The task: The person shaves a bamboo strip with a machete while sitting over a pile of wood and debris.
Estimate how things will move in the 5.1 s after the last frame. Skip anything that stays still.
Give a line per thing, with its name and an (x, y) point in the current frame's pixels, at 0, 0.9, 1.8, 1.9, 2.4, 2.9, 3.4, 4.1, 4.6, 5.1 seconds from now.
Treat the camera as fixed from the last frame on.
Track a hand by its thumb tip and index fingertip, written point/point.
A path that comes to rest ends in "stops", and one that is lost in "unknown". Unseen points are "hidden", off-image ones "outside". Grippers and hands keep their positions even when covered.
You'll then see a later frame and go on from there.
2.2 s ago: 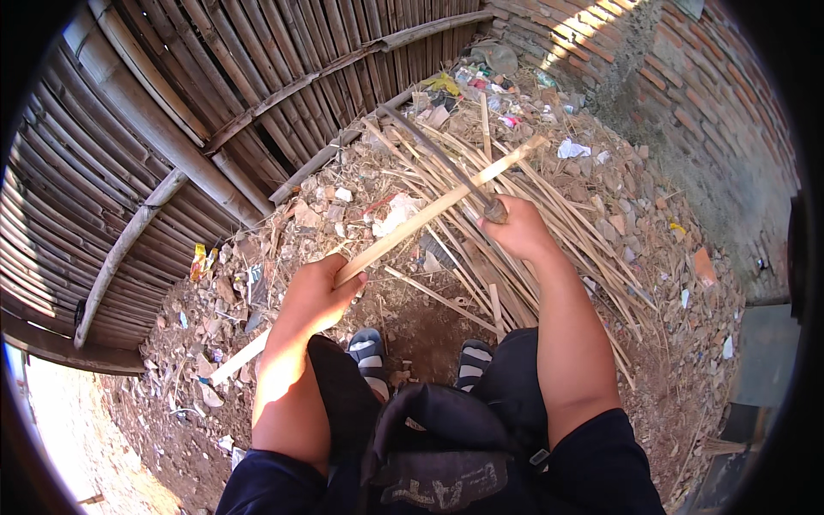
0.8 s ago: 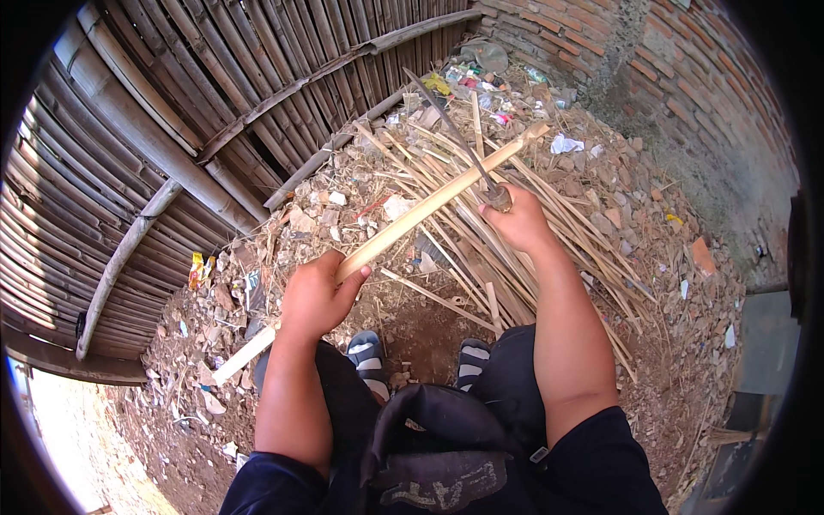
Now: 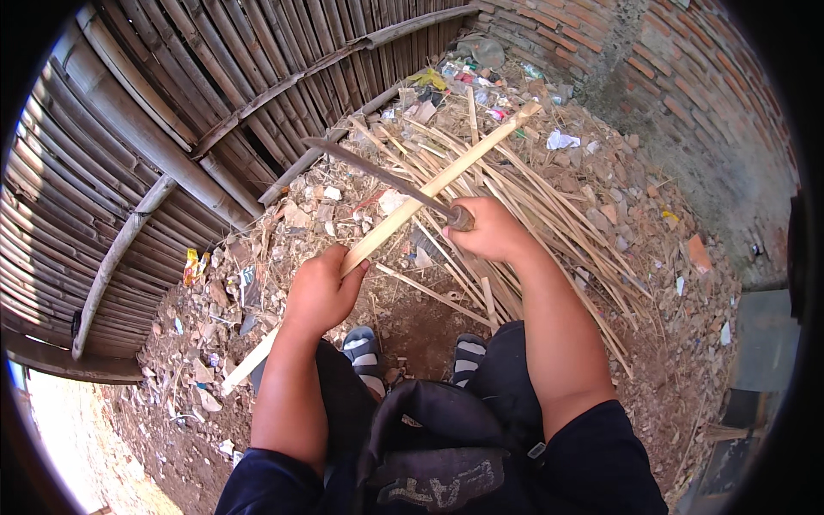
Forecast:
machete: (394, 182) (380, 208) (383, 188) (386, 190) (359, 225) (386, 191) (428, 152) (380, 220) (447, 138) (529, 119)
left hand: (366, 267)/(347, 269) (367, 265)/(355, 252) (363, 270)/(353, 258) (362, 268)/(352, 256) (361, 273)/(353, 260) (365, 278)/(357, 265) (368, 276)/(361, 262) (358, 278)/(351, 264) (358, 283)/(351, 270) (350, 276)/(343, 268)
right hand: (448, 232)/(457, 224) (442, 244)/(444, 231) (440, 240)/(442, 227) (441, 234)/(445, 225) (433, 249)/(439, 238) (446, 241)/(454, 233) (464, 215)/(471, 212) (454, 247)/(455, 236) (475, 207)/(484, 197) (517, 183)/(526, 181)

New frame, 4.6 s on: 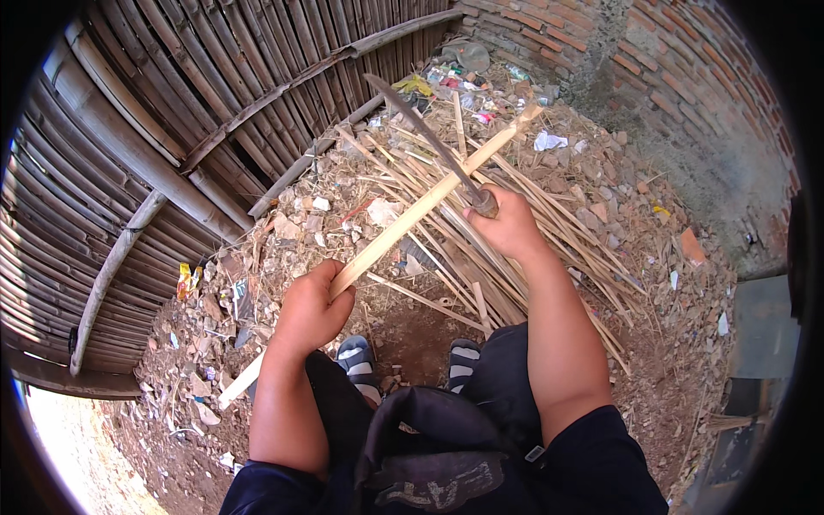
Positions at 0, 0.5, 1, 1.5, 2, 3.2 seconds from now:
flat pale bamboo strip: (371, 251) (371, 251) (365, 223) (359, 231) (365, 242) (362, 263)
machete: (435, 144) (518, 122) (372, 202) (388, 179) (377, 205) (361, 213)
left hand: (350, 293)/(343, 279) (341, 286)/(334, 278) (330, 262)/(327, 259) (344, 261)/(329, 261) (348, 268)/(334, 266) (356, 278)/(341, 286)
right hand: (465, 212)/(474, 202) (507, 187)/(516, 185) (443, 236)/(448, 217) (442, 231)/(448, 217) (442, 239)/(449, 227) (425, 252)/(432, 242)

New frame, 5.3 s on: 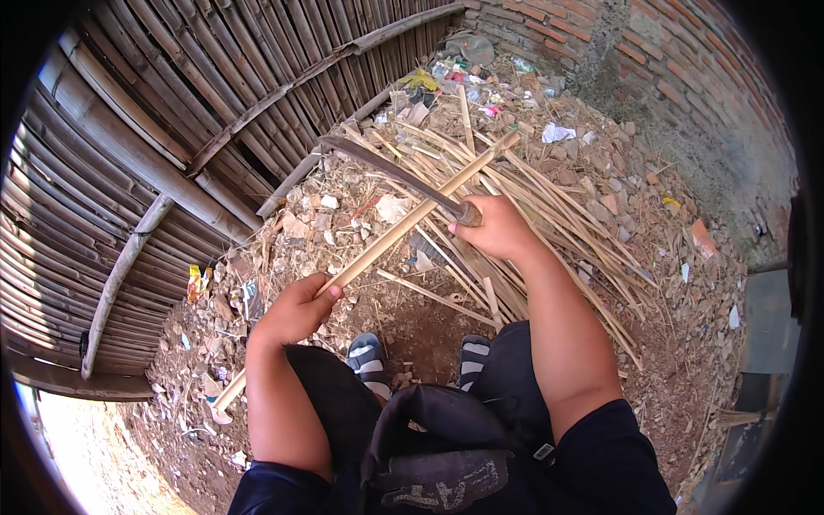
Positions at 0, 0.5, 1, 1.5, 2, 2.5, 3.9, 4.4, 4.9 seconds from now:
flat pale bamboo strip: (360, 263) (369, 261) (354, 257) (336, 259) (316, 327) (316, 328) (315, 313) (310, 306) (315, 306)
machete: (406, 178) (483, 120) (415, 151) (440, 144) (339, 274) (340, 280) (345, 257) (375, 174) (374, 194)
left hand: (341, 288)/(339, 301) (344, 292)/(336, 304) (351, 270)/(334, 273) (339, 274)/(318, 285) (317, 358)/(296, 363) (316, 352)/(293, 353) (310, 331)/(297, 339) stops
right hand: (453, 232)/(462, 219) (460, 201)/(462, 200) (438, 230)/(441, 221) (466, 209)/(476, 195) (420, 276)/(414, 258) (417, 274)/(415, 260) (429, 260)/(423, 246) (440, 222)/(442, 203) (438, 237)/(440, 216)

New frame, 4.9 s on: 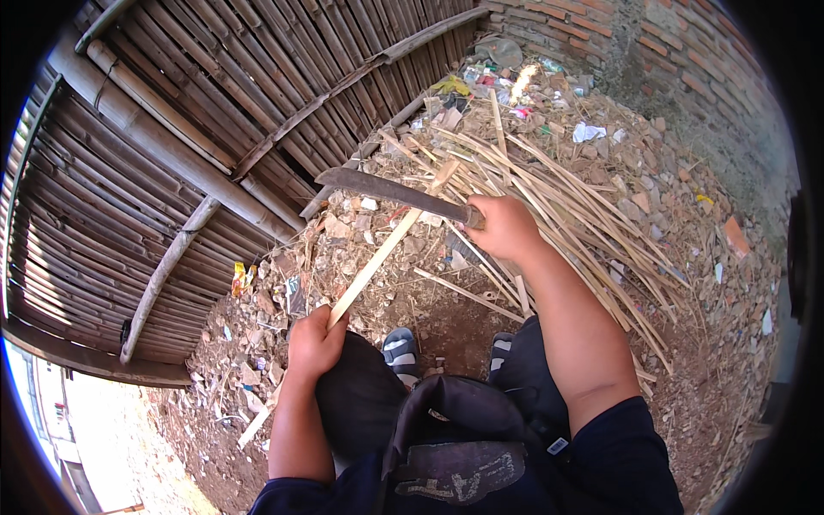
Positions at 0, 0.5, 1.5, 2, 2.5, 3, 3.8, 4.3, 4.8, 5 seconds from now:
machete: (404, 194) (414, 182) (415, 181) (423, 185) (379, 243) (413, 173) (364, 262) (415, 177) (368, 269) (423, 176)
left hand: (345, 316)/(331, 329) (348, 317)/(333, 327) (353, 315)/(335, 328) (357, 313)/(342, 321) (356, 315)/(339, 326) (348, 324)/(334, 339) (349, 325)/(334, 339) (360, 325)/(343, 337) stops
right hand: (464, 234)/(466, 214) (472, 222)/(471, 203) (475, 225)/(474, 204) (481, 223)/(480, 206) (456, 254)/(450, 239) (480, 217)/(479, 198) (447, 261)/(440, 248) (476, 219)/(479, 201) (449, 265)/(445, 254) (483, 223)/(481, 212)

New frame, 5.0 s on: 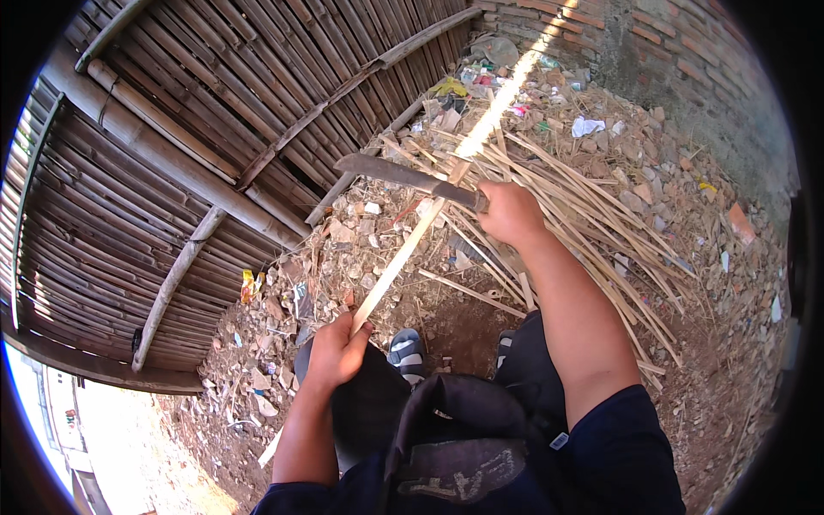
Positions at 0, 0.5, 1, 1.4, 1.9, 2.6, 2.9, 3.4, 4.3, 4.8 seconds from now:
machete: (417, 180) (425, 176) (389, 226) (539, 142) (416, 159) (408, 195) (384, 254) (384, 248) (418, 186) (384, 253)
right hand: (479, 222)/(476, 212) (465, 223)/(473, 207) (470, 240)/(463, 226) (530, 191)/(537, 190) (477, 208)/(482, 191) (460, 236)/(463, 219) (455, 257)/(455, 242) (461, 255)/(457, 242) (473, 234)/(473, 223) (460, 258)/(455, 247)

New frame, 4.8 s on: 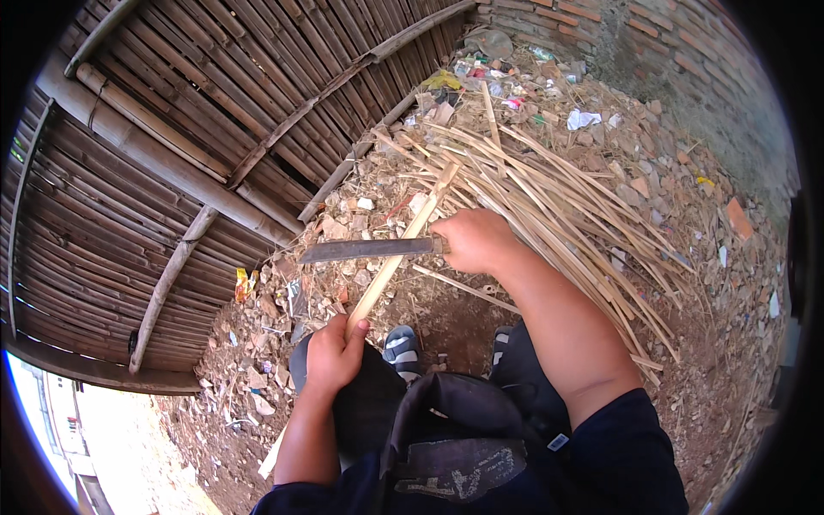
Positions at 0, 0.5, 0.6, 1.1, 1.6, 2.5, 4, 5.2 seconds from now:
flat pale bamboo strip: (358, 313) (362, 311) (362, 311) (362, 312) (356, 309) (365, 320) (365, 308) (394, 235)
machete: (379, 247) (410, 184) (395, 210) (414, 178) (381, 248) (414, 205) (448, 119) (384, 209)
left hand: (364, 321)/(349, 336) (365, 322)/(351, 338) (364, 321)/(350, 337) (363, 322)/(351, 335) (359, 320)/(348, 334) (369, 324)/(357, 328) (359, 340)/(343, 345) (378, 264)/(379, 260)
right hand: (457, 252)/(451, 241) (474, 221)/(471, 200) (465, 231)/(459, 213) (477, 215)/(475, 196) (454, 252)/(451, 240) (468, 235)/(470, 219) (450, 210)/(442, 194) (451, 235)/(454, 221)

